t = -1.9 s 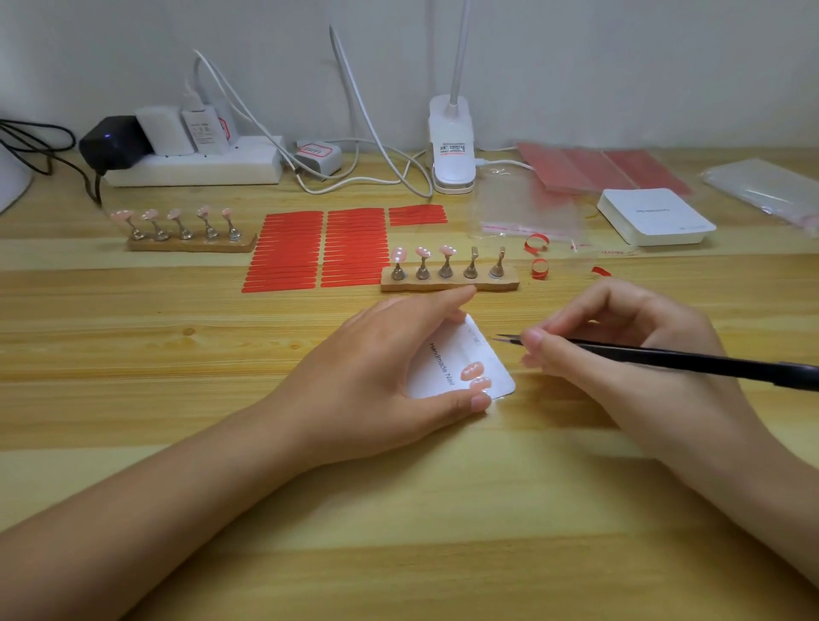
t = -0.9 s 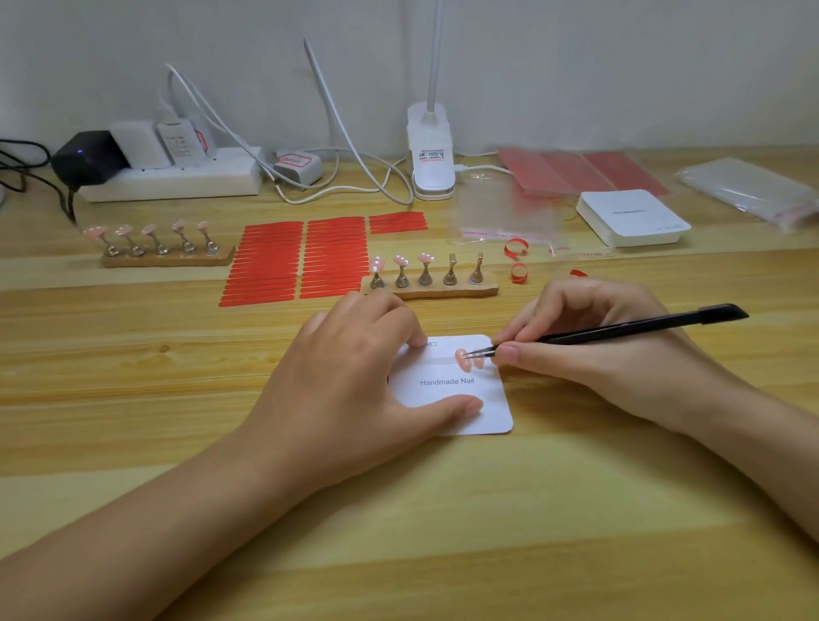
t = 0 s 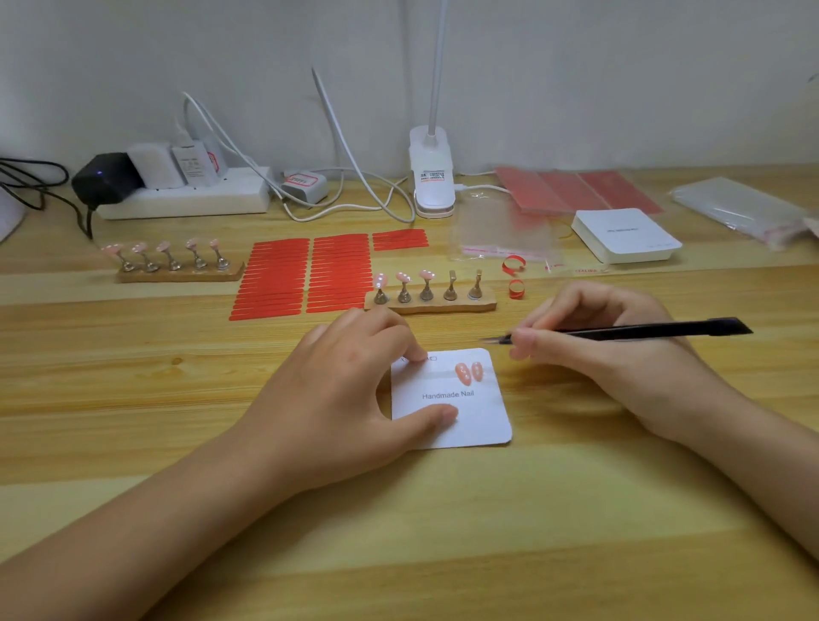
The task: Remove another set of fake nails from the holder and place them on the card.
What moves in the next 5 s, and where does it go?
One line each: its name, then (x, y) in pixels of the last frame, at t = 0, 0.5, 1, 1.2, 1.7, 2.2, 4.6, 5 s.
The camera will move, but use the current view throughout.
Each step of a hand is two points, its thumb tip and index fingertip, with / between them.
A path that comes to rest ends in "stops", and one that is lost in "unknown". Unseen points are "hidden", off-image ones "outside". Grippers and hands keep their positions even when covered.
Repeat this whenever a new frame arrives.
white "Handmade Nail" card: (450, 398) (460, 398) (464, 390) (479, 386) (472, 392) stops
black tweezers: (621, 333) (643, 302) (655, 267) (633, 244) (539, 193) (507, 204) hidden hidden
pink patterned fake nail: (463, 373) (459, 363) (447, 363) (479, 358) stops
left hand: (459, 412)/(432, 363) (452, 365)/(423, 339) (532, 457)/(458, 368) (484, 435)/(489, 332) (469, 404)/(484, 322) (438, 295)/(414, 252) (434, 295)/(423, 260) (436, 294)/(423, 259)
right hand: (517, 348)/(533, 349) (572, 284)/(558, 293) (578, 230)/(572, 264) (546, 233)/(539, 248) (473, 211)/(494, 216) (458, 231)/(474, 228) unknown

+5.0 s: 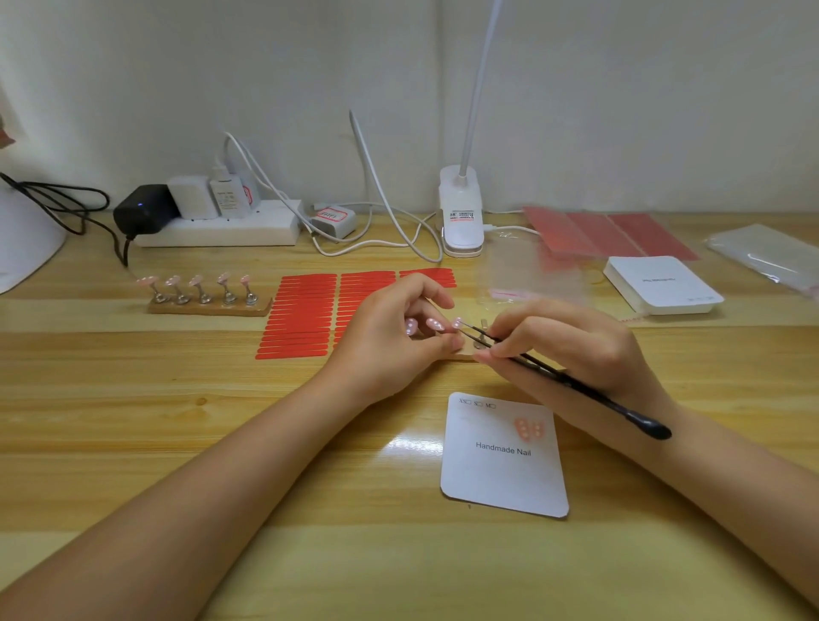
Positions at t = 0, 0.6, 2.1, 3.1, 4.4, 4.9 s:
black tweezers: hidden (591, 333) (721, 392) (656, 445) hidden (655, 487)
pink patterned fake nail: hidden (472, 307) (546, 369) (500, 405) hidden (497, 421)
left hand: (466, 342)/(456, 309) (463, 344)/(455, 315) (485, 442)/(489, 384) (494, 461)/(482, 399) stops

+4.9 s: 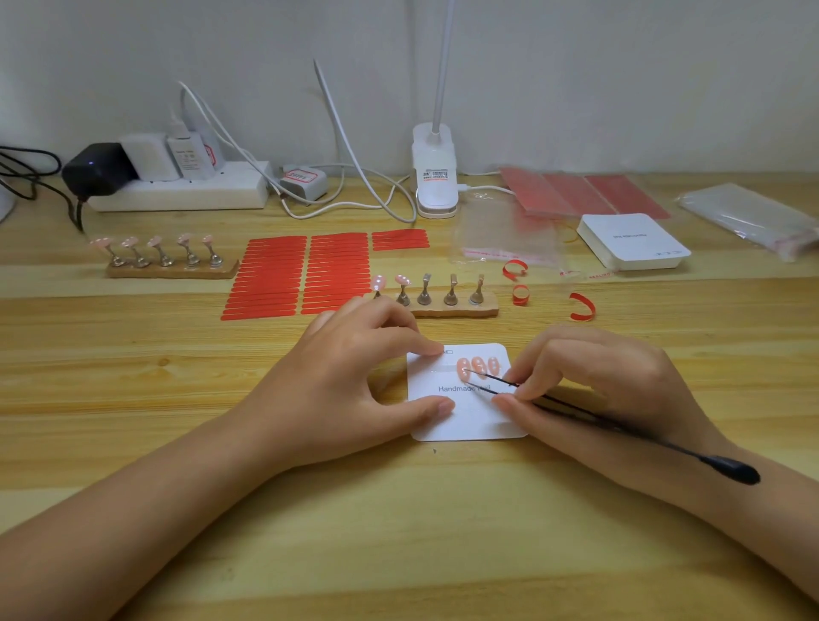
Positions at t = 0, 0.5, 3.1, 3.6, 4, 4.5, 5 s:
black tweezers: (612, 423) (608, 385) (623, 404) (612, 430) (603, 451) (592, 475) (587, 478)
left hand: (454, 404)/(454, 348) (455, 406)/(455, 351) (463, 405)/(474, 361) (463, 404)/(473, 362) (464, 405)/(474, 360) (466, 404)/(473, 358) (465, 401)/(492, 361)
right hand: (498, 383)/(524, 397) (497, 377)/(513, 385) (512, 360)/(531, 377) unknown

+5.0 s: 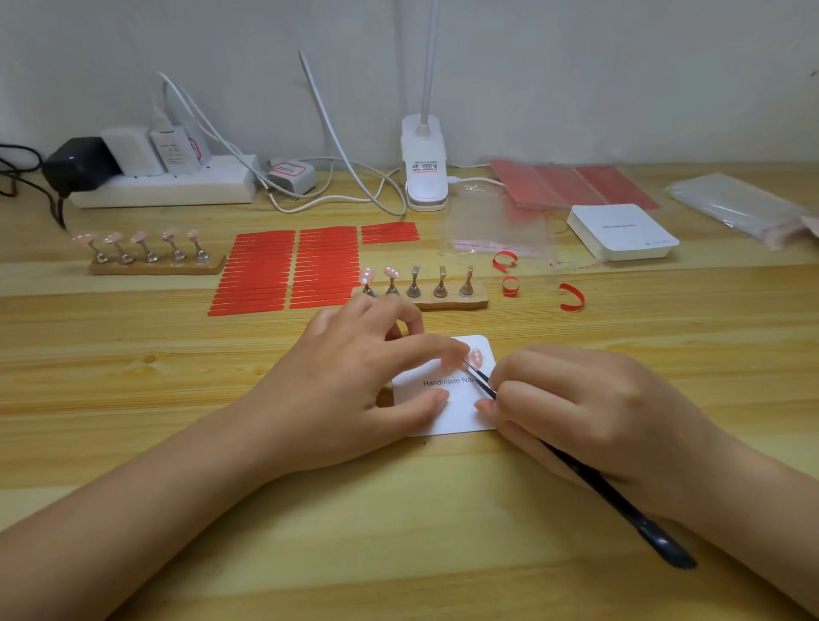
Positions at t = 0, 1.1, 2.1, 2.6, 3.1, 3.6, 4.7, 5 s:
black tweezers: (576, 466) (612, 377) (650, 332) (665, 311) (648, 308) (530, 264) (504, 262) (509, 256)
left hand: (453, 392)/(481, 352) (453, 395)/(462, 329) (444, 385)/(447, 335) (411, 286)/(373, 236) (414, 291)/(398, 283) (405, 287)/(399, 285) (408, 293)/(397, 283) (412, 293)/(401, 287)
right hand: (508, 389)/(530, 413) (497, 367)/(525, 375) (551, 313)/(560, 314) (664, 225)/(540, 304) (553, 323)/(557, 308) (430, 265)/(455, 258) (414, 266)/(431, 261) (418, 252)/(435, 252)

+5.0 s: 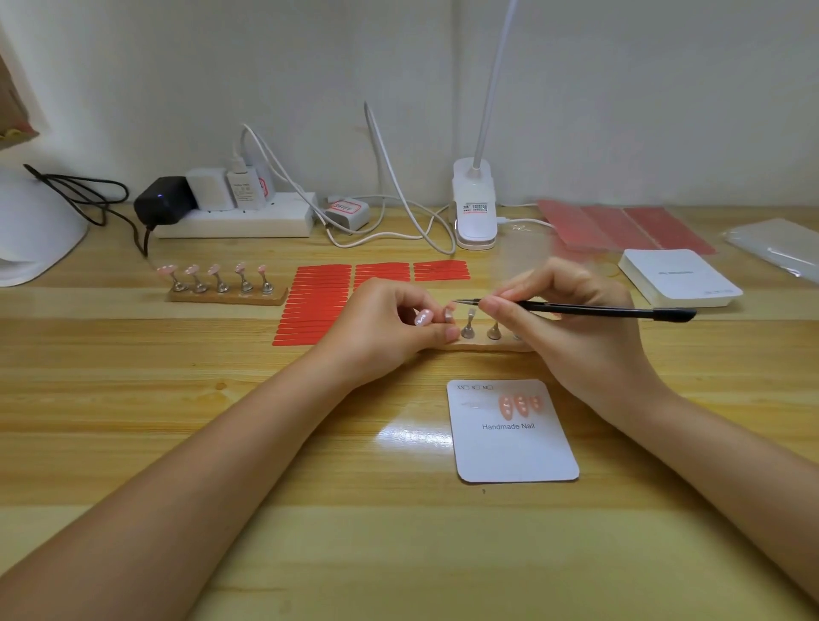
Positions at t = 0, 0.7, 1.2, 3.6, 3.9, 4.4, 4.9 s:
black tweezers: (576, 310) (570, 319) (593, 303) hidden hidden hidden (599, 415)
pink patterned fake nail: (449, 309) (450, 312) (485, 284) hidden hidden (487, 401) (487, 401)
left hand: (467, 335)/(457, 329) (464, 333)/(457, 331) (464, 333)/(454, 330) (502, 435)/(487, 381) stops
right hand: (483, 301)/(500, 301) (474, 301)/(493, 307) (499, 280)/(519, 298) unknown

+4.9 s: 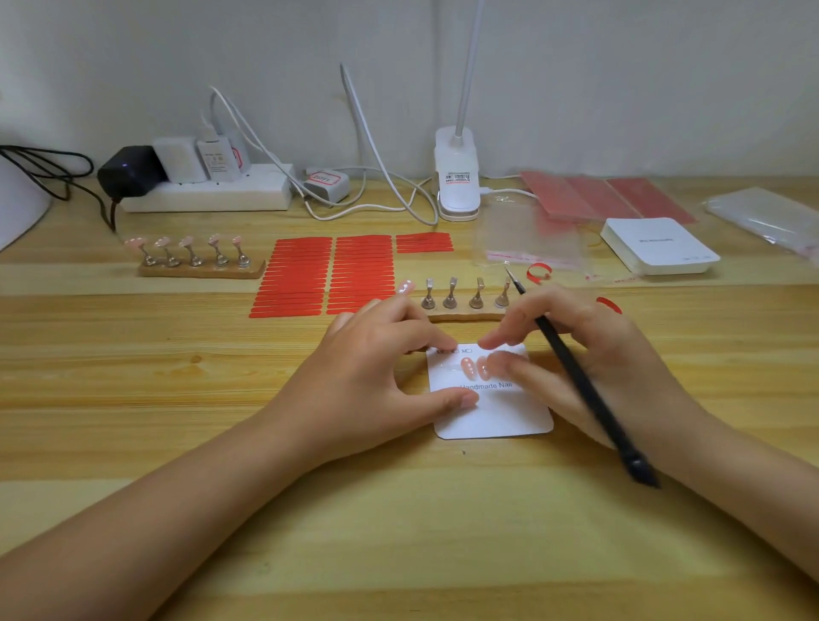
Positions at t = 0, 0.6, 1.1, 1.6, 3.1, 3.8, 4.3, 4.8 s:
black tweezers: (577, 375) (538, 381) (531, 377) (528, 387) (525, 395) (552, 387) (611, 356) (661, 320)
left hand: (484, 401)/(466, 350) (486, 397)/(469, 351) (486, 397)/(467, 352) (491, 396)/(468, 351) (485, 396)/(469, 351) (479, 391)/(469, 340) (416, 285)/(387, 245) (421, 294)/(423, 290)
right hand: (483, 358)/(498, 338) (461, 369)/(489, 350) (464, 374)/(479, 345) (468, 368)/(485, 357) (464, 366)/(494, 356) (482, 342)/(506, 338) (534, 290)/(520, 283) (609, 247)/(517, 249)

